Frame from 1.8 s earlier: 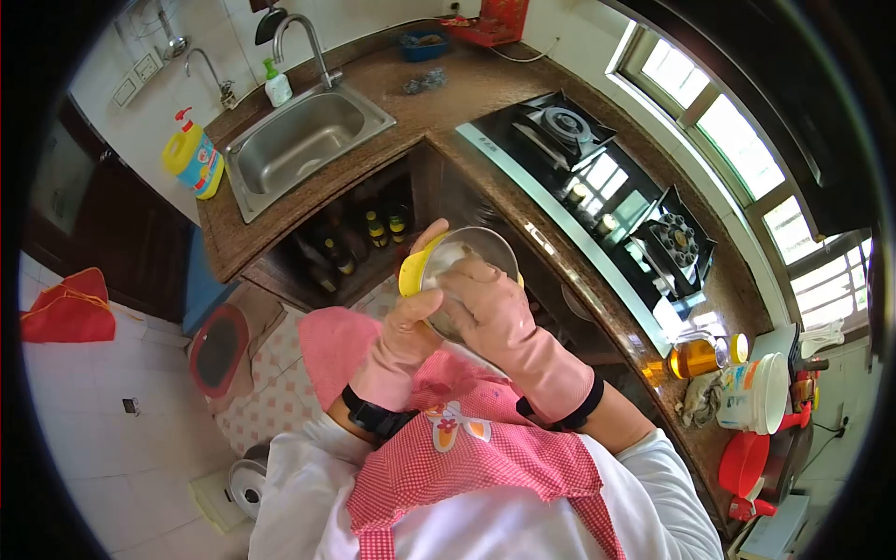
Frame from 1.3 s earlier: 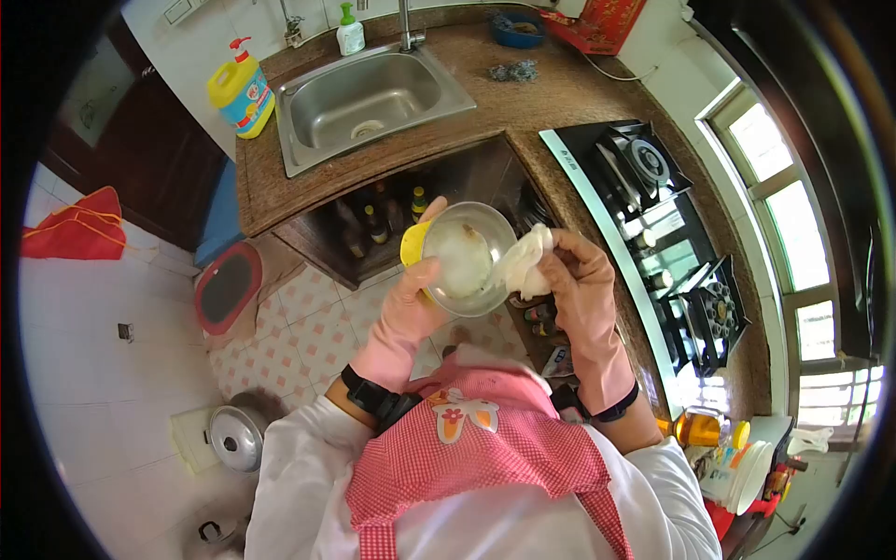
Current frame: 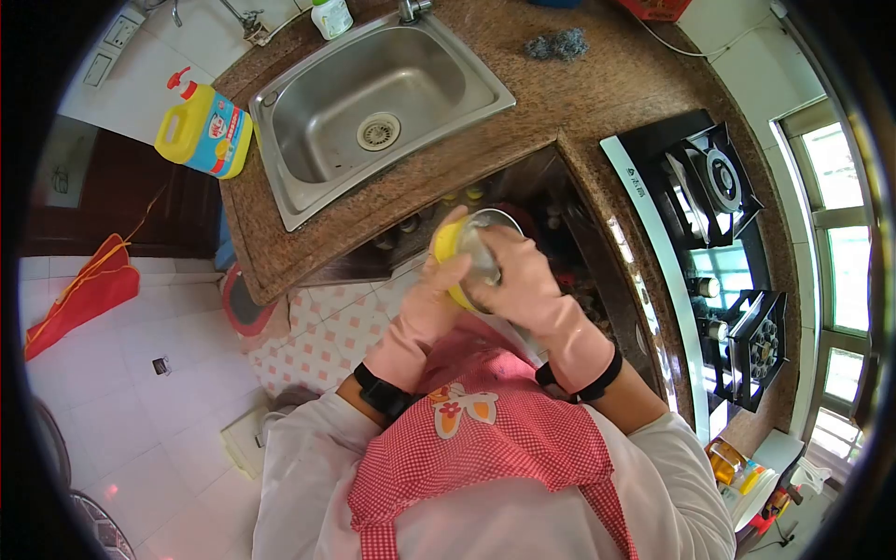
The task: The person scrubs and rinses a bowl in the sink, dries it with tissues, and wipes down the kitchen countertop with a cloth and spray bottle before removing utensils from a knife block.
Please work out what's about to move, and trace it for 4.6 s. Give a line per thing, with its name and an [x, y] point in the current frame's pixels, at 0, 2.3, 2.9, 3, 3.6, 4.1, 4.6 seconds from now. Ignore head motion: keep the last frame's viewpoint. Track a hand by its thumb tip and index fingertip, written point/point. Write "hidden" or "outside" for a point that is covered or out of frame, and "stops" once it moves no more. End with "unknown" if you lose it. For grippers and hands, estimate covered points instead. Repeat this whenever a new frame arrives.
yellow bowl with steel lining: [473, 252] [309, 155] [261, 107] [255, 107] [232, 132] [231, 130] [260, 118]
left hand: [464, 260]/[464, 212] [295, 168]/[292, 157] [244, 126]/[251, 119] [231, 127]/[242, 118] [218, 149]/[219, 144] [215, 136]/[225, 147] [238, 141]/[242, 129]
right hand: [473, 269]/[474, 235] [519, 27]/[535, 14] [306, 53]/[302, 47] [267, 54]/[270, 51] [171, 84]/[181, 89] [168, 66]/[186, 91] [179, 61]/[192, 78]

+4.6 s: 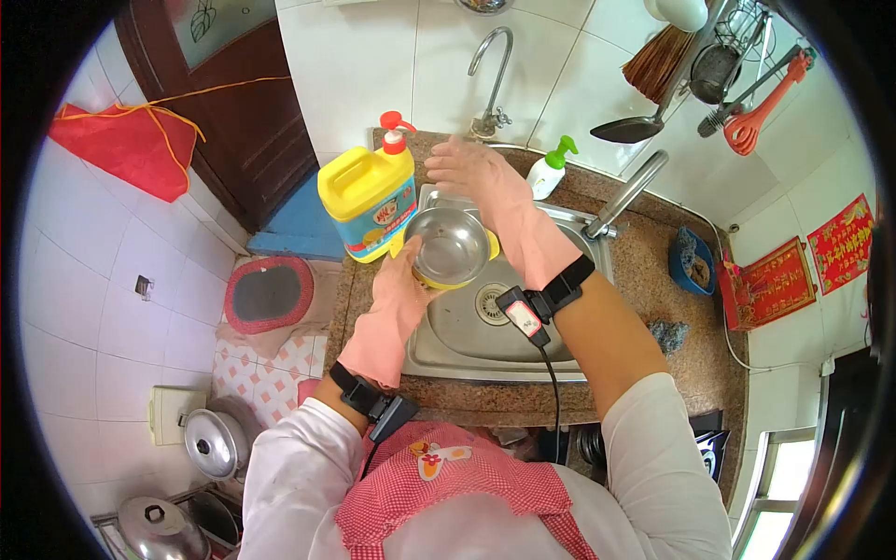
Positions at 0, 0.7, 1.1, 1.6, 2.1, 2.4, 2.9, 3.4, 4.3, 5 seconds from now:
yellow bowl with steel lining: [447, 248] [470, 273] [520, 296] [533, 304] [524, 297] [532, 296] [533, 277] [527, 275] [504, 308] [510, 315]
steel wool scrubber: [668, 336] [668, 336] [662, 329] [597, 304] [544, 301] [548, 301] [548, 284] [540, 290] [531, 312] [540, 313]
left hand: [413, 252]/[419, 236] [448, 280]/[438, 261] [512, 287]/[497, 269] [525, 285]/[520, 268] [522, 275]/[519, 262] [527, 268]/[528, 259] [524, 256]/[525, 245] [516, 256]/[515, 240] [500, 283]/[506, 268] [490, 328]/[491, 287]
right hand: [459, 139]/[438, 156] [551, 297]/[535, 265] [647, 331]/[665, 314] [589, 328]/[592, 309] [531, 314]/[530, 297] [536, 311]/[532, 297] [519, 319]/[522, 297] [514, 322]/[512, 305] [529, 347]/[518, 341] [543, 339]/[528, 331]

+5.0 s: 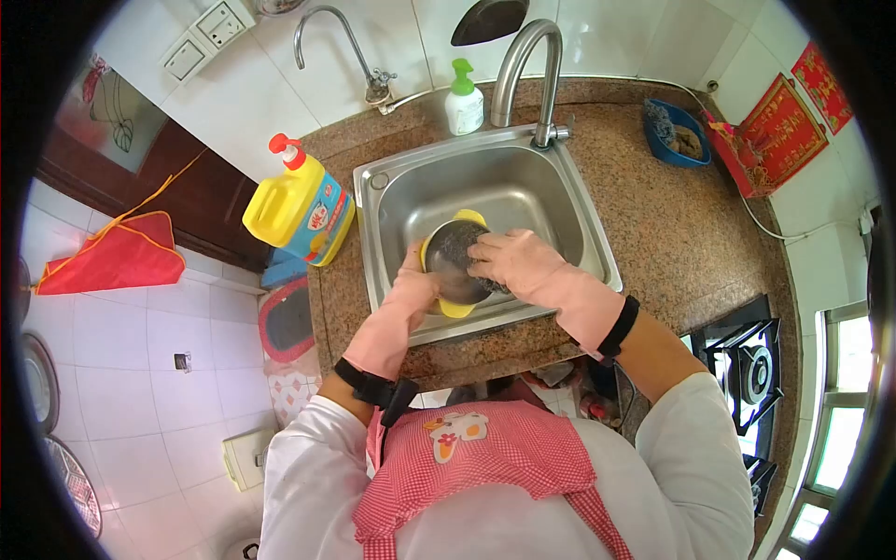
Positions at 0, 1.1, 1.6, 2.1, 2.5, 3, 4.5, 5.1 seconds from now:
yellow bowl with steel lining: [459, 262] [442, 233] [431, 223] [417, 214] [428, 215] [427, 220] [464, 258] [467, 284]
steel wool scrubber: [462, 252] [446, 224] [445, 219] [486, 220] [479, 252] [484, 259] [511, 225] [511, 257]
left hand: [439, 282]/[432, 240] [426, 257]/[406, 212] [421, 248]/[401, 205] [407, 233]/[383, 217] [435, 244]/[410, 227] [440, 248]/[417, 233] [436, 249]/[428, 238] [444, 264]/[442, 252]
right hand: [495, 275]/[476, 272] [457, 247]/[442, 236] [453, 245]/[438, 235] [490, 230]/[477, 213] [473, 253]/[479, 228] [477, 254]/[486, 230] [512, 221]/[501, 198] [502, 253]/[496, 234]

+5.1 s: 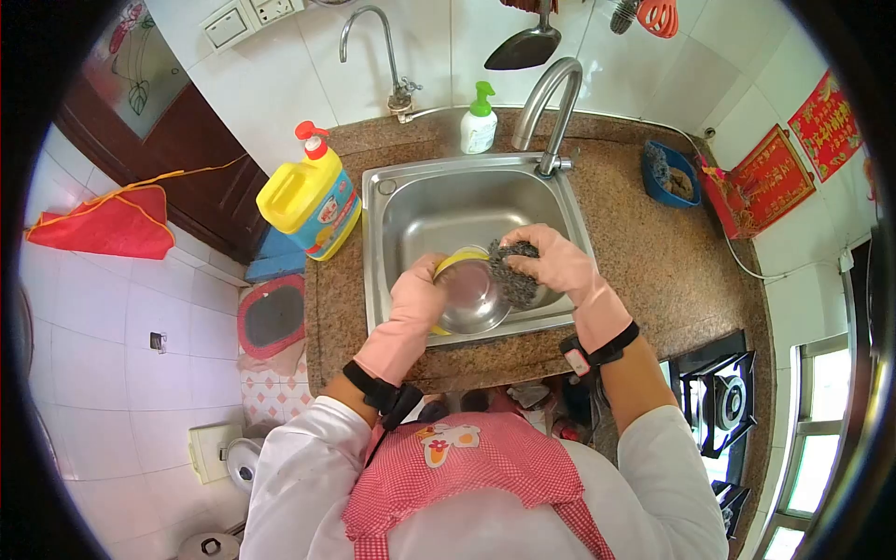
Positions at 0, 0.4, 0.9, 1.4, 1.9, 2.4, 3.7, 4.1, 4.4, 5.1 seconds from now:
yellow bowl with steel lining: [468, 293] [472, 291] [466, 294] [468, 289] [477, 269] [474, 254] [467, 255] [461, 255] [476, 266] [471, 274]
steel wool scrubber: [514, 270] [511, 269] [519, 285] [510, 271] [524, 263] [515, 246] [486, 227] [467, 241] [484, 231] [466, 231]
left hand: [448, 272]/[447, 260] [452, 272]/[452, 262] [448, 269]/[449, 260] [449, 265]/[446, 257] [478, 283]/[465, 245] [485, 290]/[485, 275] [458, 250]/[474, 239] [434, 239]/[462, 230] [458, 244]/[475, 241] [435, 244]/[450, 238]
right hand: [507, 266]/[502, 248] [510, 263]/[508, 246] [514, 275]/[508, 257] [510, 256]/[507, 243] [524, 247]/[522, 244] [511, 242]/[514, 226] [477, 223]/[488, 211] [474, 236]/[482, 224] [490, 238]/[485, 213] [474, 238]/[472, 211]

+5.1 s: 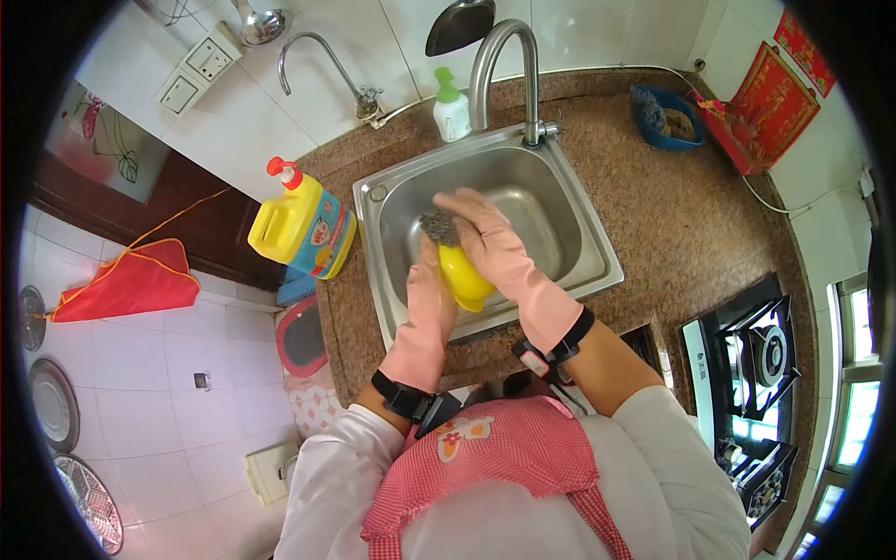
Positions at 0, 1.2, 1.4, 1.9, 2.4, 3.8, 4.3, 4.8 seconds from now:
yellow bowl with steel lining: [463, 266] [445, 280] [448, 275] [440, 271] [438, 264] [436, 256] [456, 264] [462, 269]
steel wool scrubber: [442, 227] [444, 271] [459, 242] [447, 248] [446, 244] [430, 268] [462, 224] [431, 240]
left hand: [419, 244]/[437, 234] [430, 264]/[427, 248] [457, 267]/[420, 241] [418, 246]/[424, 235] [437, 255]/[405, 231] [399, 240]/[429, 229] [411, 236]/[442, 221] [429, 233]/[449, 223]
right hand: [453, 231]/[444, 204] [450, 263]/[454, 241] [454, 250]/[464, 226] [456, 245]/[464, 213] [453, 241]/[458, 209] [442, 283]/[430, 255] [467, 236]/[457, 203] [437, 245]/[432, 215]

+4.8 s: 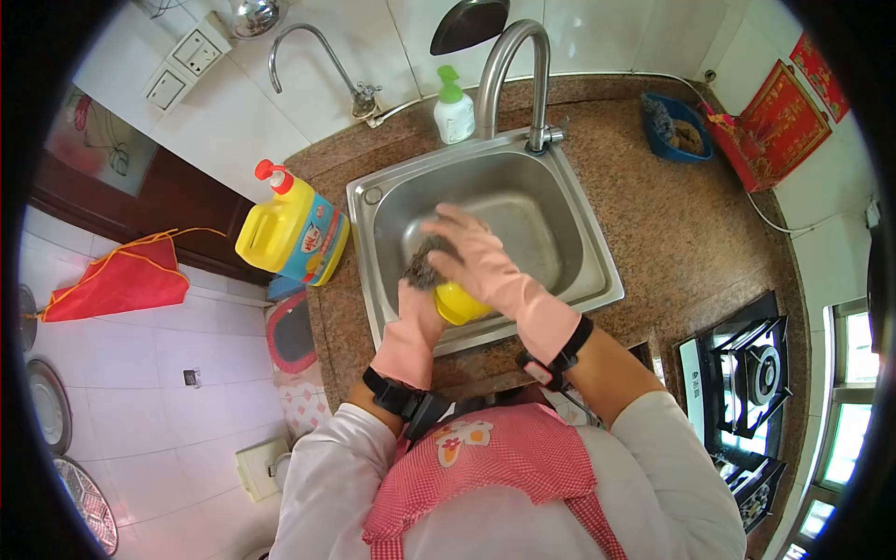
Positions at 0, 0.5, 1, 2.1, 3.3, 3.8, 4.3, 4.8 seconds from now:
yellow bowl with steel lining: [461, 286] [461, 256] [469, 225] [484, 232] [484, 198] [494, 196] [485, 202] [462, 198]
steel wool scrubber: [430, 260] [532, 268] stops
left hand: [427, 247]/[448, 235] [416, 229]/[448, 223] [427, 207]/[459, 202] [465, 203]/[472, 204] [499, 183]/[479, 167] [485, 178]/[458, 173] [447, 185]/[453, 200] [430, 193]/[439, 212]
right hand: [436, 262]/[431, 229] [540, 229]/[529, 207] [555, 120]/[556, 120] [461, 198]/[457, 190] [510, 187]/[512, 194] [519, 170]/[504, 192] [502, 185]/[498, 185] [493, 182]/[488, 183]

